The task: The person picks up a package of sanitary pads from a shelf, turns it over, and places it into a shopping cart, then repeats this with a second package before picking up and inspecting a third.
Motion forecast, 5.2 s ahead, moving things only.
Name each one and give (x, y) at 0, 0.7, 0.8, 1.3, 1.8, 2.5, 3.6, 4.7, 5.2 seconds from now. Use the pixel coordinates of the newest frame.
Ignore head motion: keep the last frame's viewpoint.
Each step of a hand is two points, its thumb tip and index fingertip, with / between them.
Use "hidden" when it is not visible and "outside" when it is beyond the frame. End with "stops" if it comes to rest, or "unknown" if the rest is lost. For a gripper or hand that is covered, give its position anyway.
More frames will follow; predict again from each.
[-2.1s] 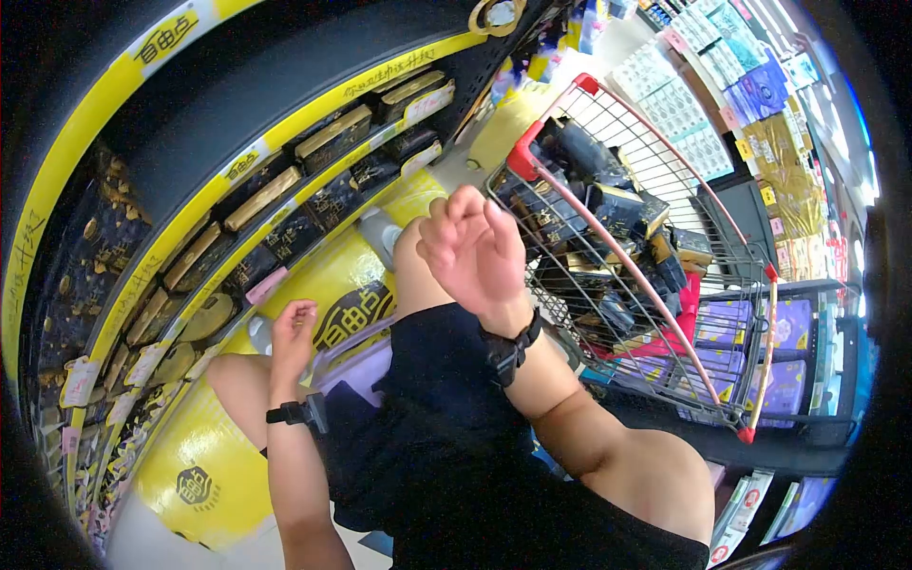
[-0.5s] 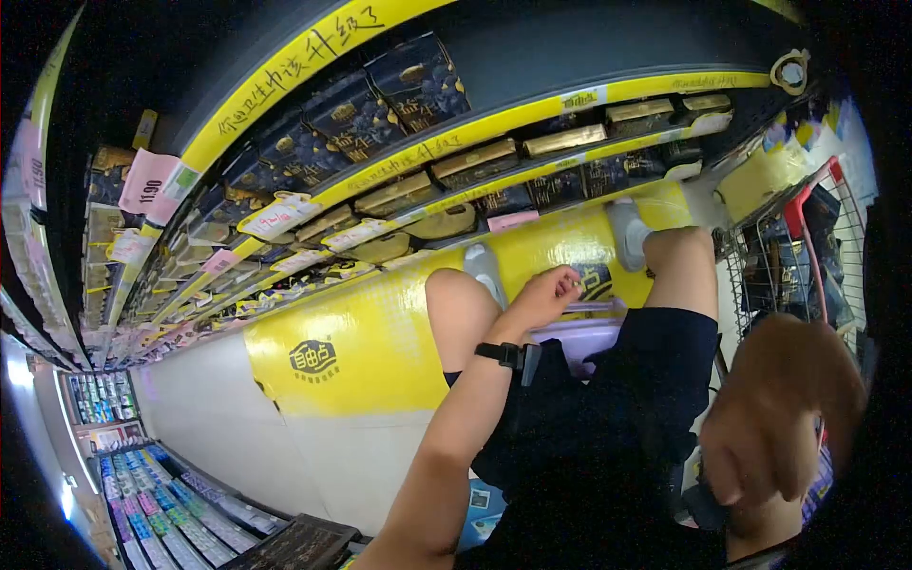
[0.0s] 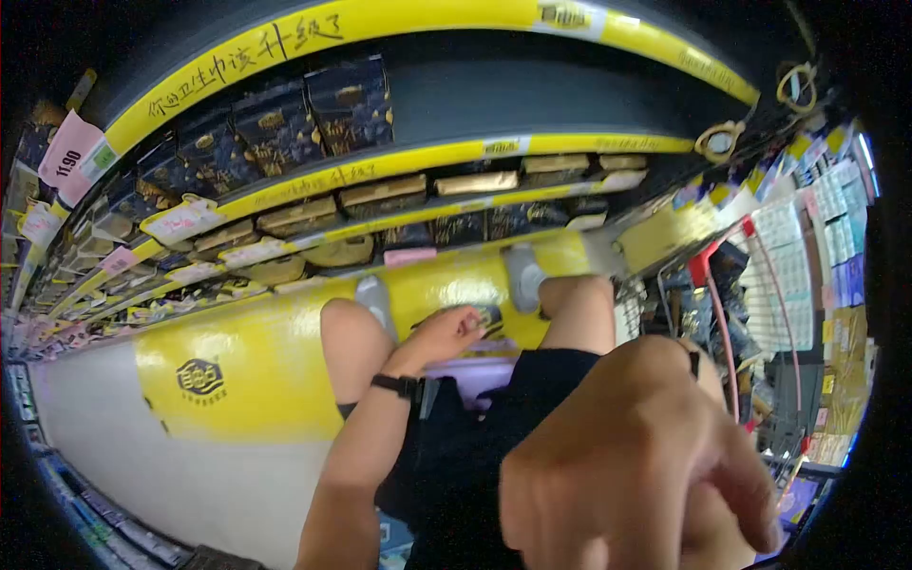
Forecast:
navy and gold sanitary pad package: (351, 107) (365, 99) (371, 105) (444, 148) (534, 291) (447, 312) (439, 289) (450, 300) (450, 299)
left hand: (479, 326)/(473, 317) (482, 334)/(473, 320) (481, 330)/(473, 317) (479, 325)/(470, 311) (461, 285)/(467, 289) (460, 290)/(454, 283) (446, 282)/(426, 257) (461, 303)/(450, 264) (461, 297)/(445, 261)
right hand: (555, 566)/(461, 549) (374, 139)/(346, 70) (378, 137)/(352, 71) (450, 129)/(447, 99) (541, 261)/(503, 258) (482, 287)/(464, 284) (461, 332)/(458, 292) (456, 347)/(457, 286) (456, 345)/(454, 291)

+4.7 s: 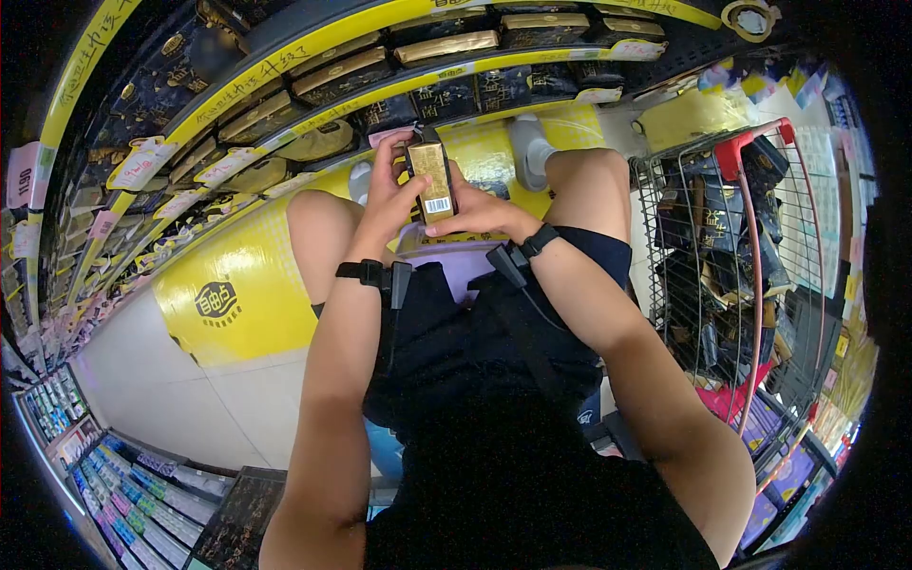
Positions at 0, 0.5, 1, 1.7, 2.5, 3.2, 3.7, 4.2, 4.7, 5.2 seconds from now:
navy and gold sanitary pad package: (430, 178) (431, 177) (423, 191) (428, 194) (426, 195) (428, 199) (427, 202) (420, 193) (440, 193) (442, 185)
left hand: (428, 180)/(412, 136) (427, 173)/(407, 134) (423, 170)/(405, 134) (419, 162)/(400, 137) (417, 163)/(399, 141) (417, 161)/(403, 149) (408, 161)/(404, 156) (385, 148)/(401, 148) (413, 155)/(420, 146) (423, 166)/(419, 152)
right hand: (429, 232)/(430, 161) (428, 230)/(427, 168) (440, 242)/(429, 184) (447, 244)/(439, 192) (445, 245)/(437, 192) (441, 249)/(433, 201) (440, 250)/(434, 202) (435, 238)/(432, 193) (437, 194)/(427, 180) (443, 164)/(433, 160)

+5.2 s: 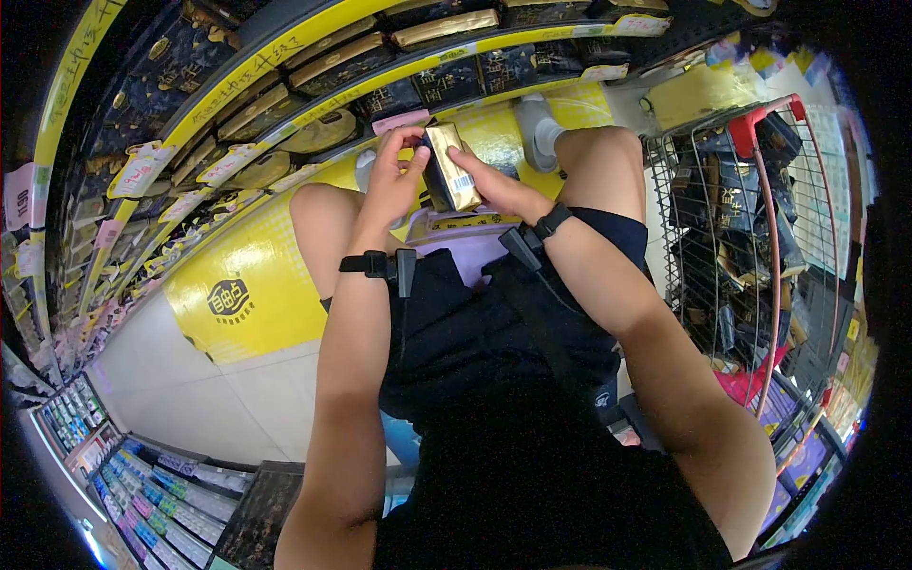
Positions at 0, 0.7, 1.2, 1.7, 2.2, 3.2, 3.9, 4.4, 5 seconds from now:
left hand: (429, 151)/(423, 136) (441, 155)/(426, 132) (415, 144)/(412, 147) (477, 212)/(445, 116) (461, 188)/(432, 125) (445, 172)/(427, 127) (459, 186)/(440, 142) (454, 178)/(428, 134) (464, 193)/(435, 124)
right hand: (449, 148)/(439, 144) (448, 152)/(443, 123) (439, 164)/(443, 122) (465, 126)/(451, 122) (456, 134)/(445, 134) (449, 205)/(443, 131) (446, 205)/(446, 124) (449, 224)/(445, 124) (454, 221)/(444, 124)

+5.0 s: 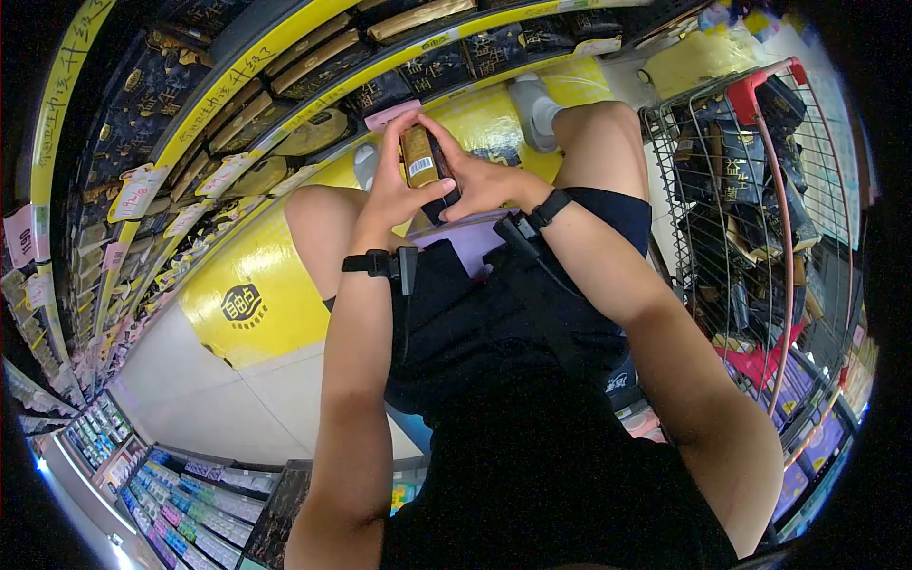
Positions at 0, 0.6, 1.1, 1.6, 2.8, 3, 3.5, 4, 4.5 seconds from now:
navy and gold sanitary pad package: (426, 170) (417, 166) (423, 165) (486, 96) hidden hidden hidden hidden (775, 136)
navy and gold sanitary pad package: hidden hidden hidden hidden (165, 33) (165, 33) (200, 0) (422, 110) (452, 142)
left hand: (451, 184)/(417, 116) (441, 170)/(397, 114) (444, 172)/(400, 116) (372, 126)/(380, 107) (420, 157)/(412, 144) (434, 155)/(425, 141) (410, 152)/(401, 139) (425, 165)/(409, 127) (487, 191)/(417, 93)
right hand: (446, 212)/(426, 114) (441, 225)/(422, 120) (437, 223)/(430, 126) (488, 118)/(468, 106) (299, 8)/(301, 5) (239, 13)/outside (226, 3)/outside (450, 62)/(428, 77) (472, 161)/(460, 96)

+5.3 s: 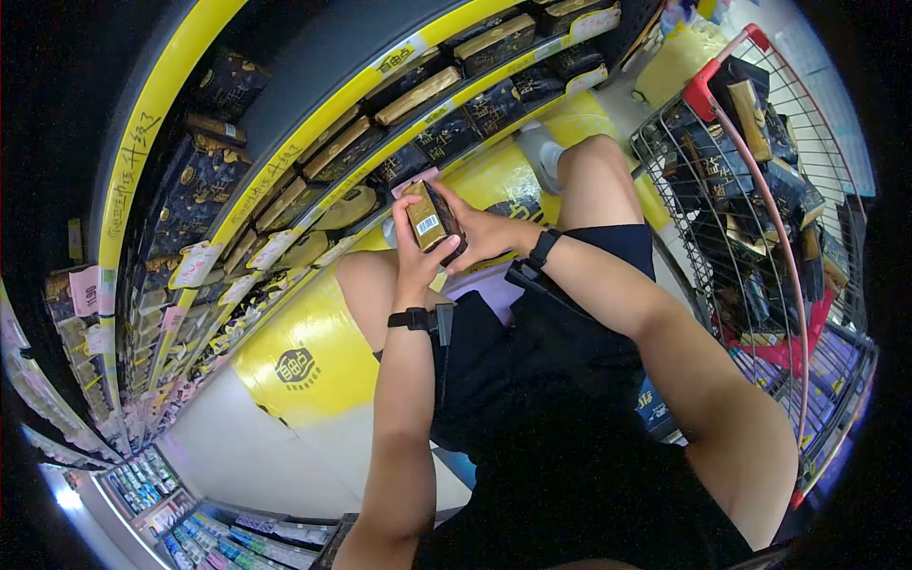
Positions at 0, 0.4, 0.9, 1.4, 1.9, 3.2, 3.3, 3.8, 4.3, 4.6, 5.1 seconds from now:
navy and gold sanitary pad package: (432, 221) (429, 227) (431, 231) (438, 227) (484, 197) (451, 237) (453, 234) (485, 208) (475, 214) (487, 202) (488, 212)
left hand: (459, 237)/(421, 201) (442, 236)/(413, 203) (439, 234)/(414, 208) (445, 227)/(417, 202) (481, 175)/(483, 166) (472, 248)/(423, 215) (473, 245)/(427, 210) (509, 230)/(472, 197) (502, 227)/(468, 210) (514, 232)/(464, 197) (521, 248)/(466, 187)
right hand: (451, 273)/(434, 184) (451, 276)/(436, 186) (458, 269)/(431, 197) (466, 276)/(439, 187) (482, 250)/(483, 151) (445, 223)/(433, 220) (451, 215)/(434, 216) (494, 164)/(474, 183) (467, 179)/(460, 189) (488, 157)/(476, 177) (486, 168)/(472, 180)

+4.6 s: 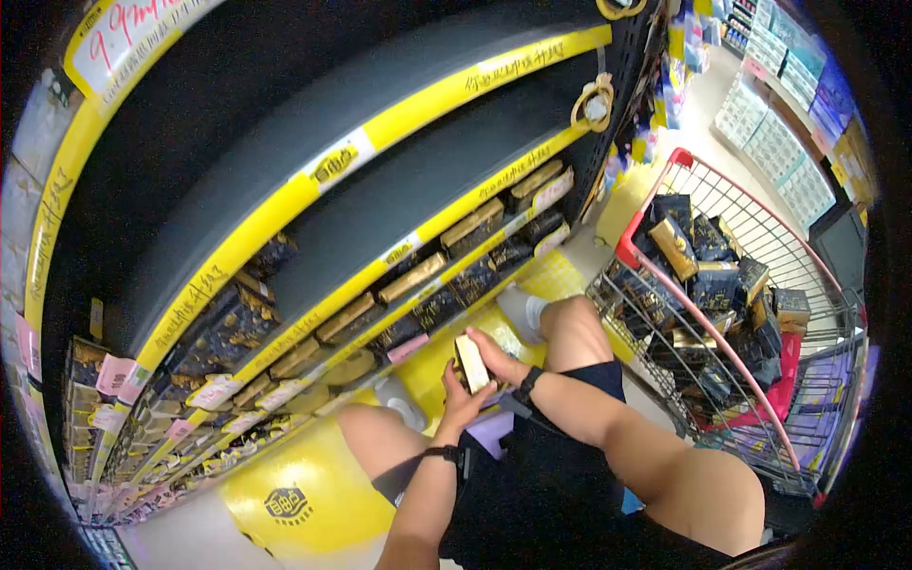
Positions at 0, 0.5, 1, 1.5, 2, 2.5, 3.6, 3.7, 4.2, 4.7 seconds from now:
navy and gold sanitary pad package: (470, 363) (471, 372) (465, 369) (463, 370) (461, 369) (445, 362) (450, 359) (455, 356) (455, 364) (457, 377)
left hand: (494, 385)/(451, 361) (499, 397)/(453, 353) (491, 387)/(444, 352) (474, 377)/(455, 363) (456, 369)/(445, 372) (441, 368)/(420, 369) (443, 370)/(428, 359) (446, 369)/(429, 359) (462, 372)/(436, 360) (467, 379)/(431, 353)
right hand: (469, 328)/(460, 344) (468, 336)/(457, 347) (468, 337)/(451, 342) (461, 344)/(457, 355) (463, 342)/(460, 354) (455, 350)/(453, 342) (459, 349)/(470, 344) (466, 342)/(471, 340) (461, 346)/(449, 341) (458, 358)/(447, 360)

